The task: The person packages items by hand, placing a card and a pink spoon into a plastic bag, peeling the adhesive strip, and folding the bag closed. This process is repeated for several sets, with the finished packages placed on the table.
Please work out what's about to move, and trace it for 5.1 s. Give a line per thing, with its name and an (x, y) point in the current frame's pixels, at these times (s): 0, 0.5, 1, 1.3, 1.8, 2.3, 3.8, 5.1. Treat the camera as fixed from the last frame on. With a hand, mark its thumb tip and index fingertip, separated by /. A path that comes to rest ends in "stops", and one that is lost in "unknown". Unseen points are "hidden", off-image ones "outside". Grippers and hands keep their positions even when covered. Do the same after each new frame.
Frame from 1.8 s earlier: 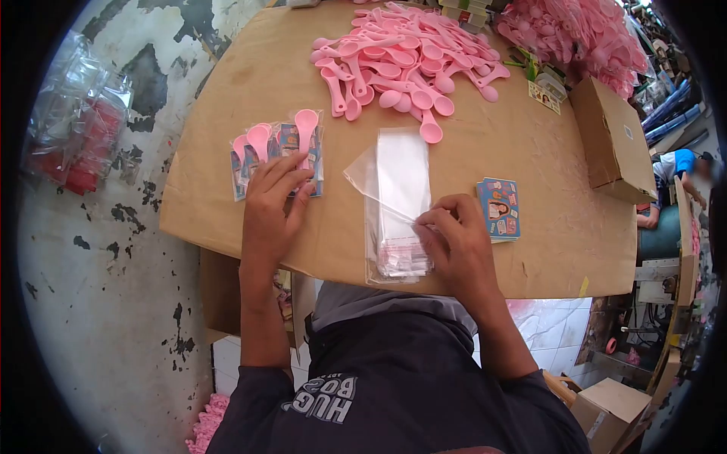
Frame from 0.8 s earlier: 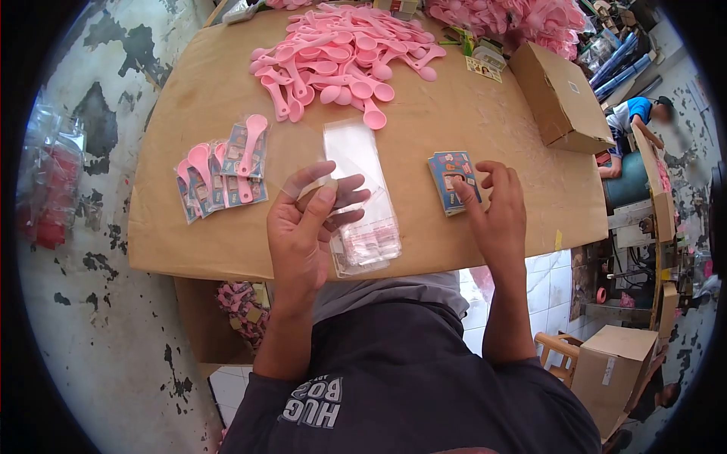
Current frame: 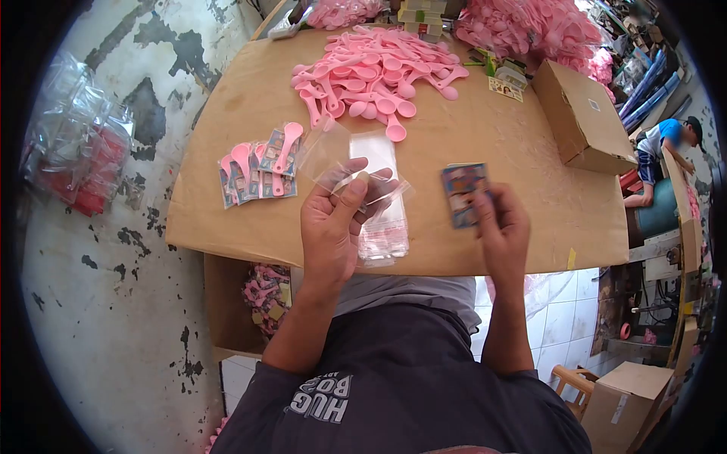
clear plastic bag: (346, 174) (352, 165) (354, 169) (381, 176) (376, 160) (362, 173) (292, 203) (294, 206)
blue picture card: (467, 194) (407, 211) (399, 185) (379, 169) (373, 162) (346, 162) (278, 193) (282, 196)
left hand: (357, 178)/(363, 159) (369, 177)/(371, 154) (373, 173)/(377, 154) (379, 173)/(382, 156) (376, 161)/(359, 121) (362, 152)/(357, 113) (274, 172)/(283, 161) (279, 177)/(288, 166)
right hand: (480, 193)/(477, 188) (428, 217)/(425, 210) (422, 200)/(418, 194) (408, 188)/(406, 181) (399, 179)/(394, 175) (379, 186)/(387, 180) (419, 114)/(416, 101) (373, 115)/(381, 107)

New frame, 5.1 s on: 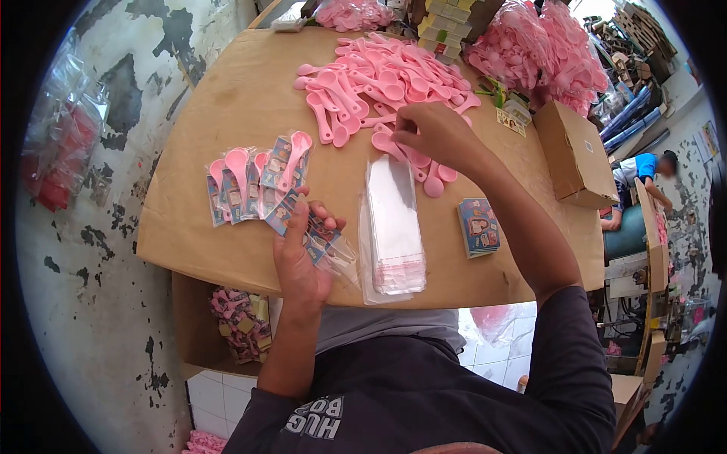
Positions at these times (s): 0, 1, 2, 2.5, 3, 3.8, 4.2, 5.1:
clear plastic bag: (311, 236) (293, 213) (372, 224) (379, 222) (407, 238) (426, 242) (423, 255) (427, 248)
blue picture card: (302, 226) (273, 206) (363, 214) (377, 220) (401, 228) (424, 255) (423, 263) (427, 249)
pink plastic spoon: (395, 148) (410, 247) (370, 220) (372, 204) (399, 213) (420, 289) (410, 299) hidden
thin adhesive backing strip: hidden hidden hidden hidden hidden (431, 204) (441, 195) (532, 198)
left hand: (296, 201)/(303, 186) (233, 193)/(253, 157) (333, 184)/(361, 165) (363, 186)/(381, 172) (380, 190)/(419, 181) (421, 224)/(424, 198) (426, 240)/(419, 186) (427, 229)/(424, 199)
right hand: (397, 138)/(405, 130) (430, 262)/(420, 243) (410, 256)/(411, 231) (409, 261)/(420, 240) (419, 241)/(405, 222) (428, 247)/(451, 182) (451, 209)/(460, 186) (540, 183)/(545, 176)

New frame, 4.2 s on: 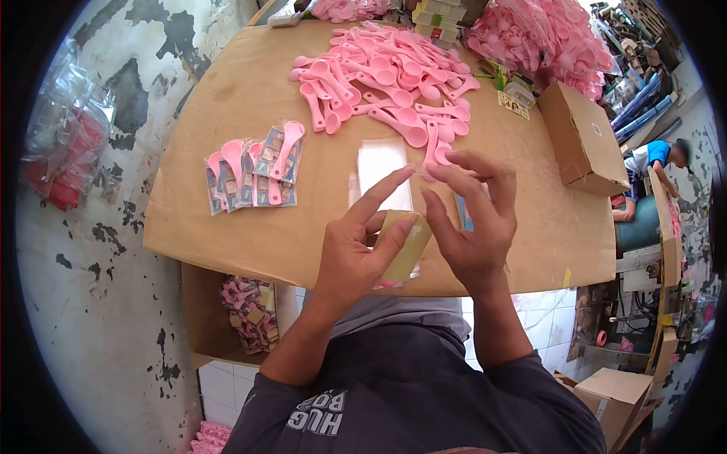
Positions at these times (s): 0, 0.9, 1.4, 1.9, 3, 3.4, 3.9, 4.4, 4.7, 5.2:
clear plastic bag: (401, 236) (403, 233) (400, 219) (406, 218) (409, 228) (341, 183) (293, 162) (258, 154) stops
blue picture card: (401, 244) (404, 234) (400, 218) (406, 216) (409, 226) (339, 186) (297, 165) (260, 158) stops
pink plastic spoon: (390, 283) hidden hidden hidden hidden (344, 182) (290, 159) (255, 150) stops
clear plastic bag: hidden hidden hidden hidden hidden (386, 202) (386, 202) (385, 197) (356, 194) (353, 197)
blue picture card: (465, 211) (465, 211) (465, 211) (465, 211) (465, 211) (465, 211) (465, 211) (465, 211) (465, 211) (489, 203)
thin adhesive backing strip: (421, 174) (526, 177) hidden hidden hidden hidden hidden hidden hidden hidden
left hand: (409, 221)/(402, 167) (411, 211)/(409, 180) (400, 195)/(403, 177) (391, 191)/(393, 173) (389, 198)/(373, 161) (339, 189)/(345, 164) (291, 184)/(296, 162) (313, 190)/(315, 182) (373, 202)/(381, 192) (368, 194)/(373, 184)
right hand: (434, 189)/(440, 163) (534, 160)/(539, 153) (440, 191)/(433, 186) (438, 191)/(433, 180) (431, 200)/(449, 168) (454, 190)/(464, 171) (403, 231)/(409, 213) (414, 216)/(420, 207) (412, 245)/(418, 229) (491, 209)/(501, 215)

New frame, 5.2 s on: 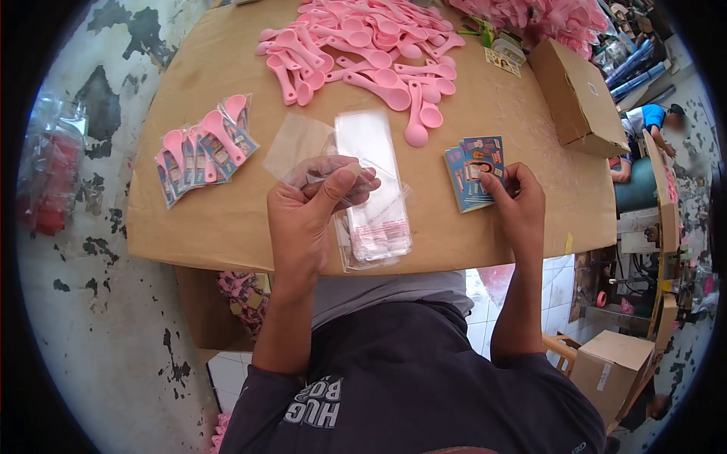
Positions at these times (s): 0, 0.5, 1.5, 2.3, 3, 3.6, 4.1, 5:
clear plastic bag: (329, 173) (331, 163) (374, 160) (373, 154) (380, 161) (359, 190) (273, 198) (276, 203)
blue picture card: (483, 167) (419, 183) (399, 169) (401, 167) (392, 171) (339, 176) (239, 193) (247, 204)
left hand: (345, 168)/(350, 156) (346, 150)/(350, 133) (397, 160)/(396, 136) (399, 158)/(394, 126) (398, 162)/(372, 109) (350, 153)/(363, 113) (218, 161)/(237, 136) (226, 173)/(244, 142)
right hand: (486, 173)/(498, 179) (434, 189)/(427, 184) (434, 180)/(434, 169) (450, 182)/(433, 175) (419, 185)/(411, 171) (374, 196)/(398, 185) (431, 111)/(427, 98) (449, 59)/(443, 45)

